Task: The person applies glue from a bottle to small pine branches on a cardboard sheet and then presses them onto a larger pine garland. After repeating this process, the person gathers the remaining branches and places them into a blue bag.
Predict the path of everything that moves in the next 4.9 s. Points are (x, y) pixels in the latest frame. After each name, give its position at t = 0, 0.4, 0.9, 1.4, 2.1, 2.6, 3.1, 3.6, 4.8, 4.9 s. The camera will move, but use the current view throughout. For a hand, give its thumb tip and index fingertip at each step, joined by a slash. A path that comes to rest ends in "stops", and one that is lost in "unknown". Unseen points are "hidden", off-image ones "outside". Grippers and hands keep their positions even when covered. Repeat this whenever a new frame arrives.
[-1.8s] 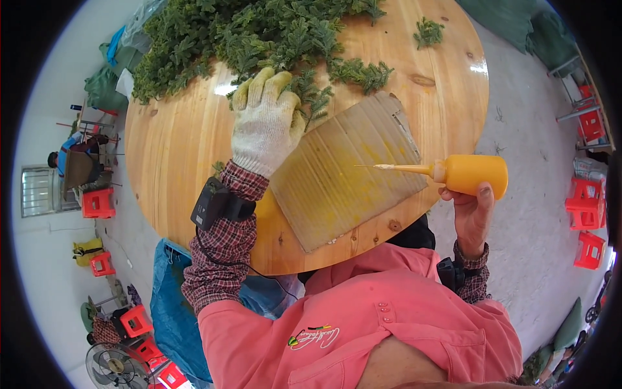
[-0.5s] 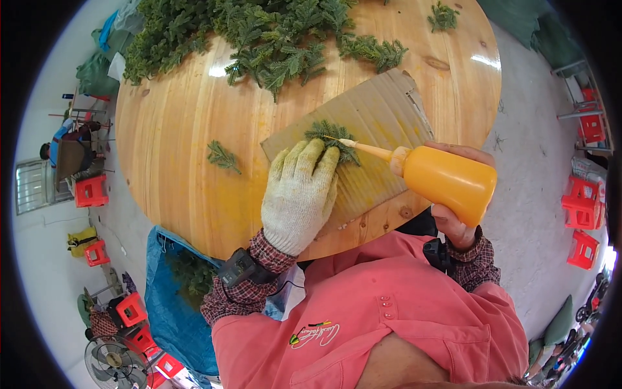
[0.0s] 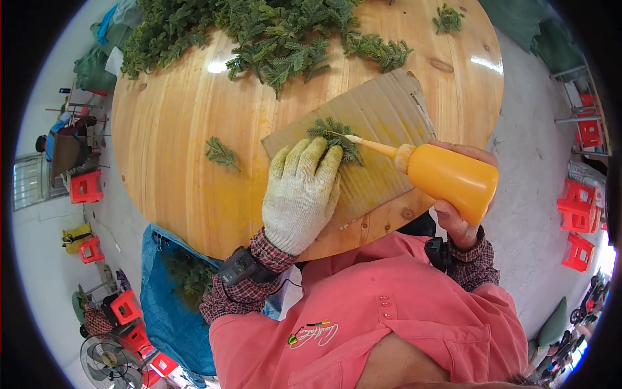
orange glue bottle: (448, 178) (458, 196) (468, 210) (483, 164) (476, 161) (471, 159) (483, 174) (455, 193) (474, 204) (476, 204)
small pine sprig: (336, 138) (338, 139) (341, 140) (326, 150) hidden hidden (214, 142) stops
small pine sprig: hidden hidden hidden hidden hidden (281, 63) (339, 147) stops
left hand: (332, 176)/(335, 149) (331, 175)/(337, 147) (330, 175)/(334, 149) (301, 147)/(316, 121) (269, 83)/(263, 68) (266, 70)/(264, 63) (329, 181)/(335, 153) (338, 190)/(342, 155) stops
right hand: (419, 205)/(458, 149) (438, 223)/(471, 166) (454, 235)/(483, 177) (505, 176)/(475, 150) unknown

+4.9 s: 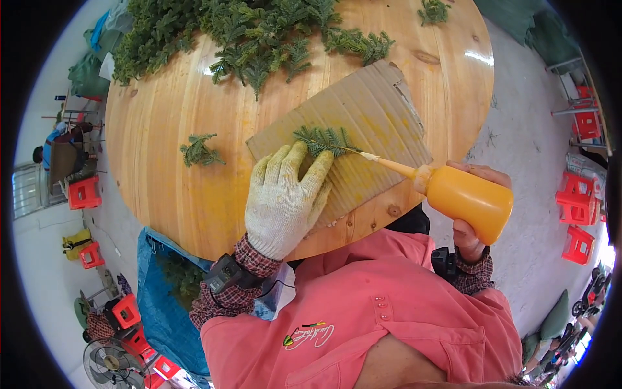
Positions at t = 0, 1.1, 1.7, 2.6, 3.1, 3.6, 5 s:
orange glue bottle: (465, 199) (486, 177) (486, 177) (409, 174) (392, 179) (414, 203) (468, 173)
small pine sprig: (326, 141) (205, 123) (204, 111) stops
small pine sprig: hidden (255, 77) (262, 102) (295, 129) (296, 129) (296, 128) hidden
left hand: (320, 186)/(325, 154) (201, 130)/(195, 115) (264, 125)/(250, 128) (299, 166)/(299, 141) unknown
right hand: (446, 224)/(477, 170) (498, 196)/(482, 152) (498, 193)/(482, 154) (374, 212)/(422, 137) (364, 215)/(406, 139) (386, 240)/(429, 167) (470, 188)/(469, 146)

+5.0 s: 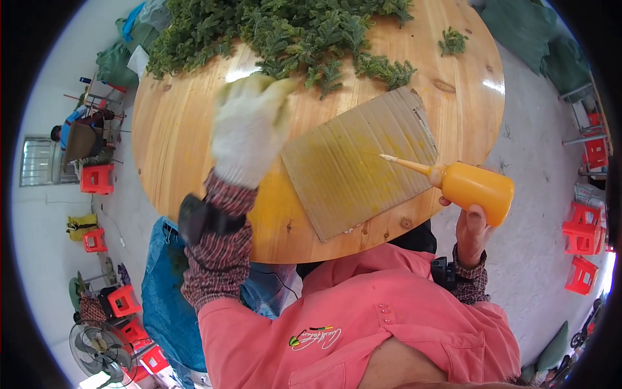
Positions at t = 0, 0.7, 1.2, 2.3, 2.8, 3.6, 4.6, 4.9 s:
orange glue bottle: (473, 191) (485, 192) (498, 194) (443, 162) (460, 175) (486, 189) (482, 185) (487, 185)
small pine sprig: (326, 76) (326, 77) (342, 144) hidden (342, 144) (346, 147) hidden hidden
left hand: (283, 100)/(286, 87) (318, 64)/(328, 56) (311, 164)/(311, 137) unknown
right hand: (474, 203)/(475, 167) (485, 202)/(490, 168) (509, 212)/(494, 172) (441, 182)/(445, 137) (449, 190)/(461, 153) (491, 206)/(484, 163) (494, 200)/(478, 165) (498, 196)/(484, 164)

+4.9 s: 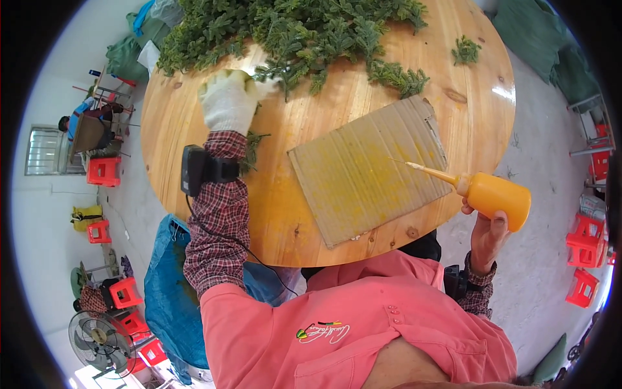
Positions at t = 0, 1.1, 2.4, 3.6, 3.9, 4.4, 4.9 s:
orange glue bottle: (495, 199) (499, 205) (490, 216) (441, 238) (438, 243) (442, 248) (459, 254)
small pine sprig: hidden (359, 163) (349, 187) (350, 180) stops
left hand: (251, 84)/(241, 81) (340, 169)/(349, 151) (334, 205)/(343, 193) (338, 204)/(343, 188) stops
right hand: (505, 211)/(493, 178) (507, 221)/(498, 182) (500, 239)/(486, 190) (421, 279)/(455, 212) (406, 276)/(453, 216) (417, 284)/(456, 224) (442, 292)/(472, 227)

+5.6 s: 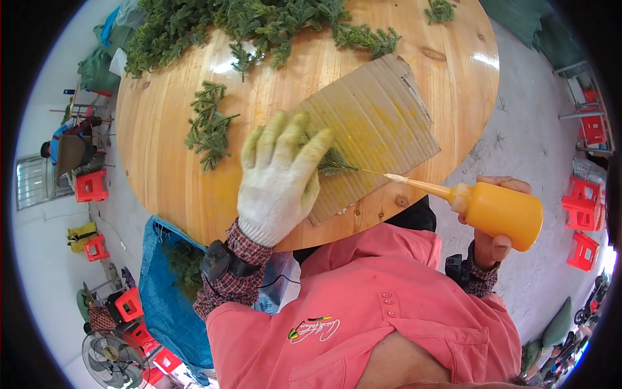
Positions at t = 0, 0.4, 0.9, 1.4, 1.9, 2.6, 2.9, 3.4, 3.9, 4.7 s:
orange glue bottle: (500, 213) (494, 193) (485, 183) (486, 181) (490, 178) (490, 184) (483, 182) (471, 180) (475, 181) (469, 180)
small pine sprig: (328, 159) (218, 133) hidden hidden hidden hidden hidden hidden hidden hidden
small pine sprig: (242, 59) (242, 59) (242, 59) (247, 65) (251, 60) (313, 139) (316, 141) (318, 142) stops
left hand: (311, 167)/(320, 141) (213, 145)/(210, 113) (232, 71)/(231, 60) (237, 69)/(227, 67) (240, 60)/(232, 64) (292, 145)/(284, 132) (308, 159)/(309, 146) (310, 153)/(303, 138) (306, 158)/(302, 148) (312, 174)/(315, 155)
right hand: (499, 241)/(497, 180) (503, 217)/(493, 164) (494, 207)/(484, 156) (495, 200)/(488, 153) (500, 197)/(490, 154) (500, 204)/(490, 154) (494, 204)/(480, 151) (480, 207)/(469, 149) (482, 204)/(471, 150) (475, 206)/(468, 146)

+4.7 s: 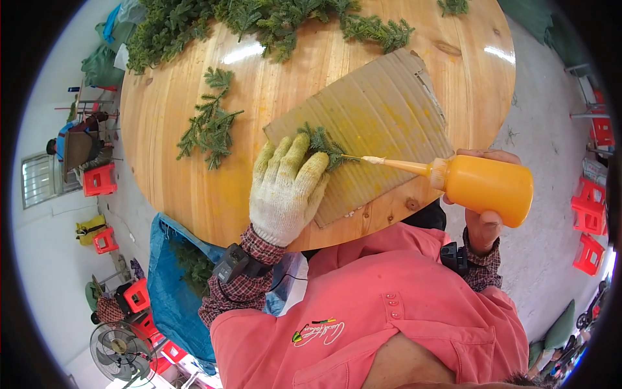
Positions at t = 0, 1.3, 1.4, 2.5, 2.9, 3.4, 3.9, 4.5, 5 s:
orange glue bottle: (484, 188) (438, 226) (442, 226) (466, 217) (488, 215) (505, 194) (505, 193) (519, 193) (490, 200)
small pine sprig: (324, 145) (329, 141) (329, 141) (329, 144) (329, 145) (180, 131) hidden hidden hidden
small pine sprig: hidden hidden hidden hidden hidden (277, 46) (283, 42) (327, 142) (336, 140)
right hand: (489, 217)/(483, 149) (404, 261)/(450, 195) (406, 261)/(455, 196) (451, 262)/(477, 183) (474, 244)/(495, 181) (508, 220)/(509, 162) (510, 216)/(509, 161) (524, 218)/(523, 163) (482, 231)/(498, 162)

